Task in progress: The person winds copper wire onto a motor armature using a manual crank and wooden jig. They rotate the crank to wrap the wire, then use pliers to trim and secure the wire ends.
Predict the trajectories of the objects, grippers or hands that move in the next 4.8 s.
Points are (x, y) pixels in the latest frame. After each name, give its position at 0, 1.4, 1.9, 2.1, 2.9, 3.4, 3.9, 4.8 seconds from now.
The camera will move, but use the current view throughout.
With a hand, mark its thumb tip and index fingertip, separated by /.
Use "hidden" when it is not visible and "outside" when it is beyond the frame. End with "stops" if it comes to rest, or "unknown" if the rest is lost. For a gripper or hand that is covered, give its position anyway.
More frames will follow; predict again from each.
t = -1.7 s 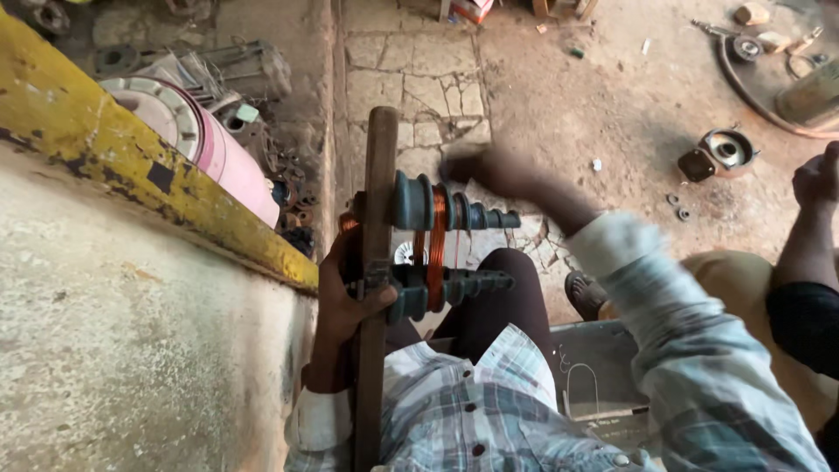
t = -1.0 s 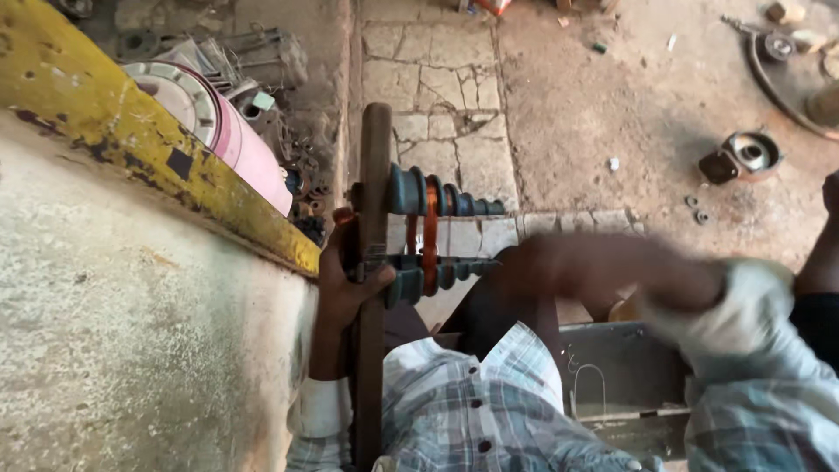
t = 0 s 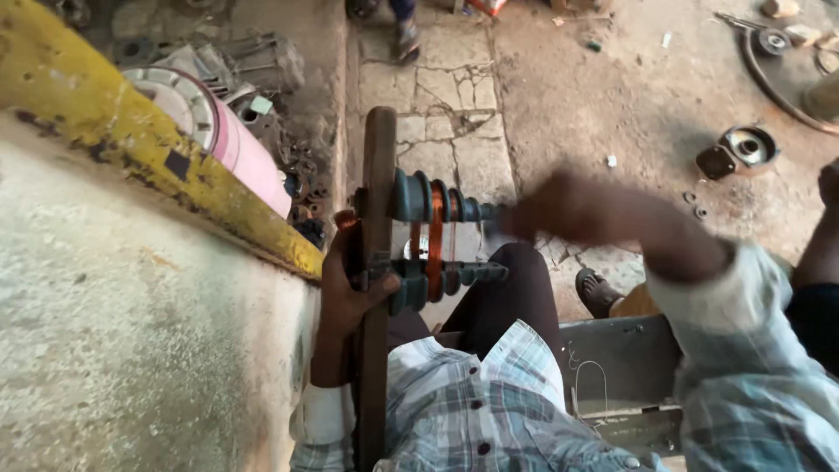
wooden winding jig with stepped cones and copper coils: (406, 271) (398, 291) (403, 309) (387, 299) (375, 307) stops
small dark cloth: (496, 228) (479, 186) (460, 214) (441, 404) (421, 381) (434, 418) (442, 362) (456, 315)
left hand: (397, 279)/(368, 221) (386, 307)/(364, 238) (380, 335)/(372, 253) (377, 319)/(354, 241) (356, 338)/(340, 252) (358, 333)/(344, 251) (358, 324)/(343, 249) (352, 330)/(337, 249)
right hand: (541, 236)/(509, 245) (484, 224)/(476, 228) (463, 234)/(453, 235) (459, 379)/(460, 376) (437, 352)/(433, 336) (457, 379)/(448, 378) (484, 365)/(470, 346) (478, 299)/(472, 305)

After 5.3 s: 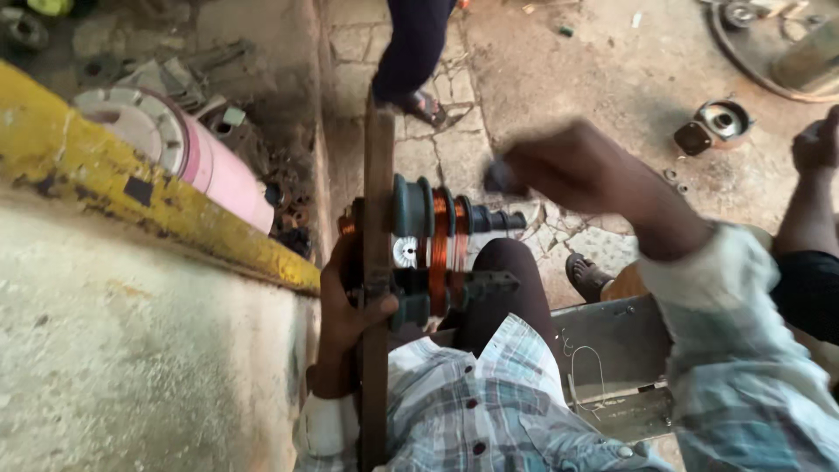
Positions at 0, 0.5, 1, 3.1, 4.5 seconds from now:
wooden winding jig with stepped cones and copper coils: (406, 281) (414, 284) (405, 286) (378, 278) (384, 285)
small dark cloth: (501, 177) (510, 124) hidden (457, 104) (447, 145)
left hand: (394, 303)/(372, 231) (399, 307)/(380, 229) (389, 312)/(369, 229) (362, 304)/(328, 227) (368, 316)/(334, 233)
right hand: (514, 207)/(491, 202) (513, 143)/(492, 144) (441, 255)/(438, 260) (452, 151)/(445, 151) (460, 175)/(446, 173)

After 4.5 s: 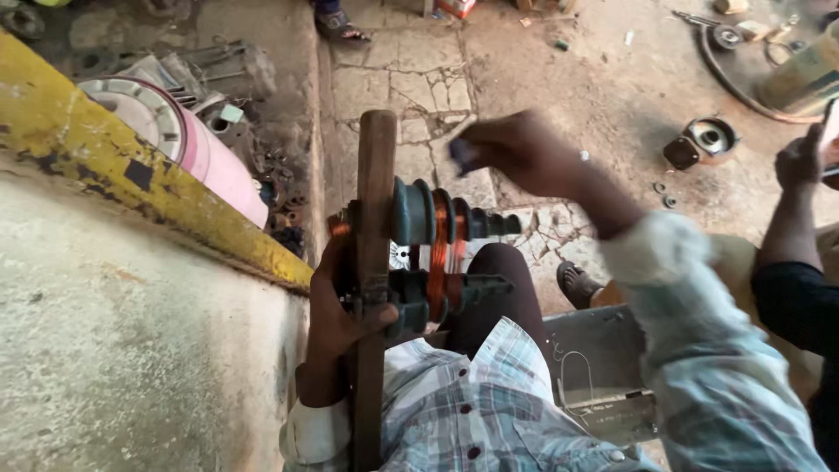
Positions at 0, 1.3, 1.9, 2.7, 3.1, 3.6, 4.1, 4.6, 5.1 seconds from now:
small dark cloth: (464, 153) (494, 194) (482, 178) (468, 159) (494, 224) (473, 200) (477, 176) (478, 154) (461, 162)
left hand: (390, 312)/(356, 233) (386, 301)/(353, 226) (381, 312)/(352, 225) (385, 303)/(359, 224) (390, 299)/(359, 223) (381, 300)/(346, 224) (395, 302)/(374, 227) stops
right hand: (476, 181)/(462, 179) (508, 224)/(488, 219) (438, 229)/(439, 227) (481, 184)/(466, 187) (518, 253)/(496, 249) (519, 237)/(484, 229) (484, 201)/(472, 203) (484, 182)/(471, 177) (474, 179)/(462, 184)

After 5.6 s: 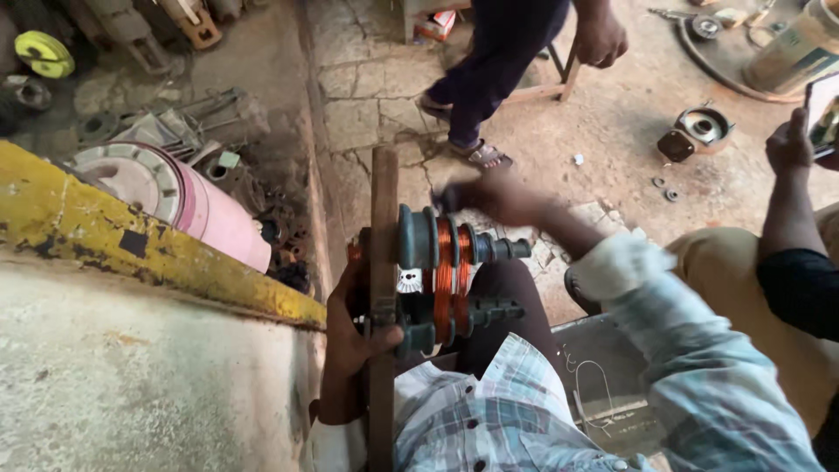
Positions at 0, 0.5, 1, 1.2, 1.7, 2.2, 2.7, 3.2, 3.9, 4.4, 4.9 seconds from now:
wooden winding jig with stepped cones and copper coils: (413, 305) (414, 301) (407, 306) (382, 296) (405, 307) (391, 297) (370, 297) stops
small dark cloth: (448, 198) (449, 207) (528, 88) (487, 126) (443, 167) (489, 256) (458, 393) (439, 389) (445, 347) (466, 397) (448, 404)
left hand: (393, 333)/(373, 261) (396, 329)/(371, 252) (390, 330)/(373, 262) (369, 300)/(356, 257) (388, 339)/(367, 255) (383, 314)/(356, 254) (364, 317)/(334, 258) (366, 321)/(324, 253) (369, 317)/(335, 260) (366, 312)/(326, 256) (369, 318)/(330, 255)
right hand: (459, 217)/(448, 222) (462, 220)/(443, 208) (515, 101)/(497, 99) (714, 115)/(693, 92) (439, 170)/(438, 169) (515, 252)/(493, 248) (484, 371)/(478, 371) (454, 378)/(454, 369) (475, 320)/(461, 320) (491, 376)/(484, 373) (467, 386)/(465, 385)

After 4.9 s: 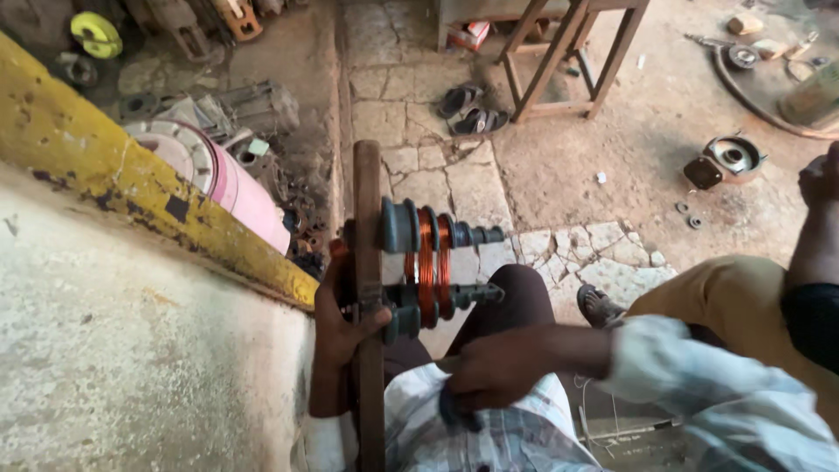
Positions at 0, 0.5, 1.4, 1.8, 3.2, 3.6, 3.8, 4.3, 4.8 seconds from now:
wooden winding jig with stepped cones and copper coils: (399, 296) (404, 293) (421, 299) (413, 298) (425, 298) (409, 296) (419, 299) stops
small dark cloth: (458, 408) (443, 384) (492, 287) (510, 250) (457, 200) (504, 238) (489, 226) (460, 201) (473, 181)
left hand: (391, 312)/(358, 248) (393, 313)/(371, 249) (409, 323)/(384, 248) (401, 315)/(378, 249) (413, 317)/(390, 251) (397, 309)/(375, 255) (402, 321)/(383, 250) (406, 323)/(385, 254) (407, 316)/(388, 255)
right hand: (478, 392)/(476, 391) (462, 376)/(455, 368) (446, 250)/(440, 250) (525, 260)/(524, 268) (461, 215)/(455, 214) (525, 250)/(505, 256) (453, 239)/(450, 244) (463, 221)/(456, 221) (485, 204)/(474, 207)

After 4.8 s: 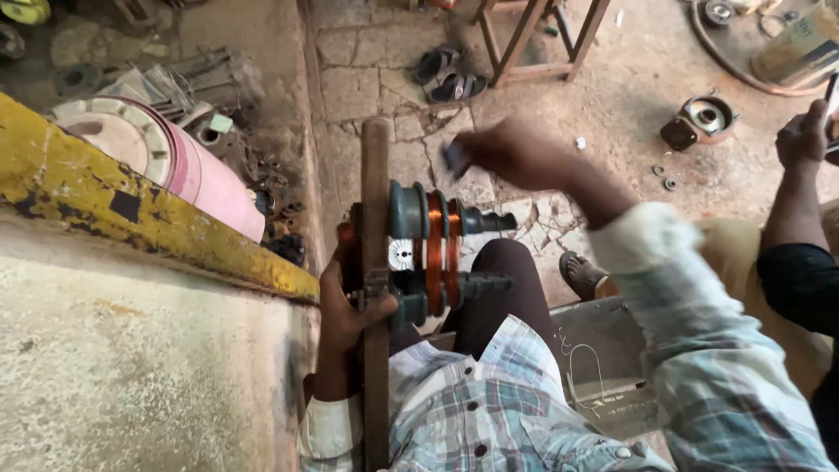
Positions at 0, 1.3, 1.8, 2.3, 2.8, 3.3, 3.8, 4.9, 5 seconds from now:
small dark cloth: (455, 156) hidden hidden hidden hidden (469, 153) (493, 197) (510, 233) (479, 165)
left hand: (393, 302)/(369, 238) (390, 309)/(361, 229) (387, 306)/(351, 227) (391, 314)/(357, 231) (411, 309)/(373, 239) (400, 304)/(372, 239) (398, 299)/(371, 237) (405, 298)/(372, 243) (413, 307)/(380, 240)
right hand: (468, 179)/(456, 183) (449, 322)/(428, 311) (449, 293)/(458, 300) (437, 259)/(425, 252) (457, 208)/(453, 208) (490, 177)/(486, 176) (526, 226)/(510, 223) (527, 246)/(508, 237) (487, 186)/(480, 184)

